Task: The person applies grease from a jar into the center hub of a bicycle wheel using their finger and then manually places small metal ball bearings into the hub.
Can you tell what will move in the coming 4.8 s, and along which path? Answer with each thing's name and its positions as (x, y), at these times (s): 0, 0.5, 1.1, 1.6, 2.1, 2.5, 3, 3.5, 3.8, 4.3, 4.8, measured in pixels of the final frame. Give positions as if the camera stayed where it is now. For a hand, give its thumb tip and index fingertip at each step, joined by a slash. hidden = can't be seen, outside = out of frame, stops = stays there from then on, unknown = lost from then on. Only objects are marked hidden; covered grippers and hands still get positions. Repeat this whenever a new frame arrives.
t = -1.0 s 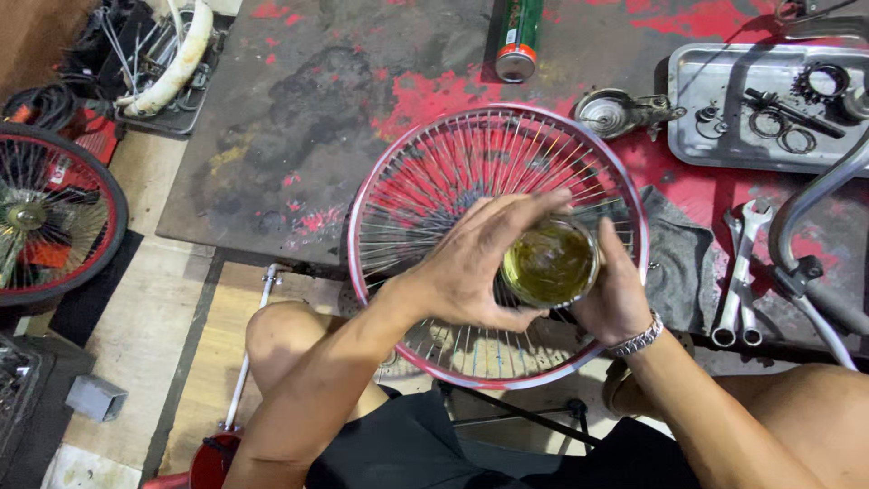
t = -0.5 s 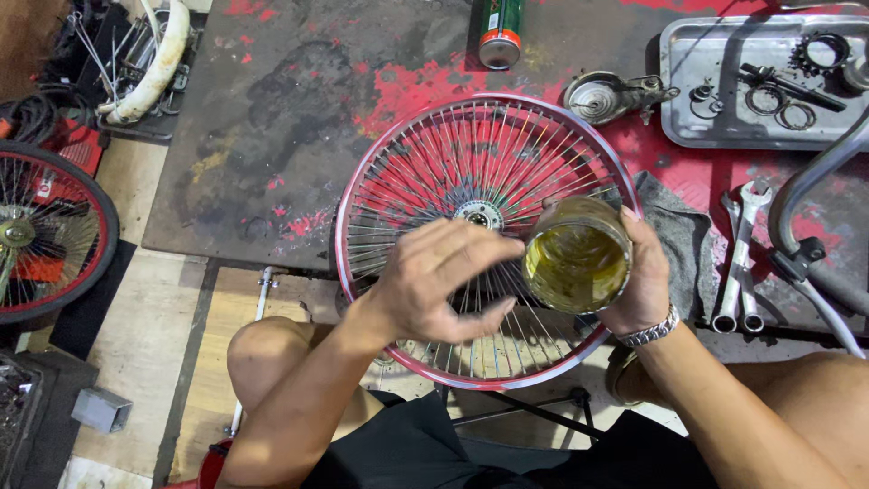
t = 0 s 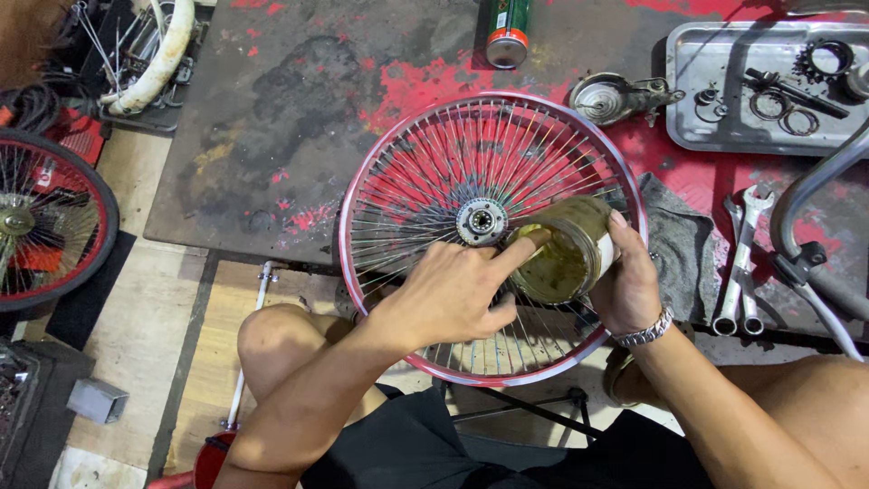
glass jar of yellow grease: (563, 250) (559, 250) (563, 251) (600, 239) stops
left hand: (509, 304)/(537, 237) (508, 316)/(523, 241) (519, 318)/(548, 248) (465, 267)/(499, 212) (459, 276)/(488, 217) (458, 277)/(488, 226) (460, 275)/(490, 226) (466, 282)/(488, 219) (468, 280)/(499, 226) (447, 266)/(483, 212) (449, 259)/(478, 225)
right hand: (616, 217)/(576, 207) (609, 223)/(575, 208) (610, 221)/(576, 205) (658, 214)/(621, 207) (658, 217)/(617, 213) stops

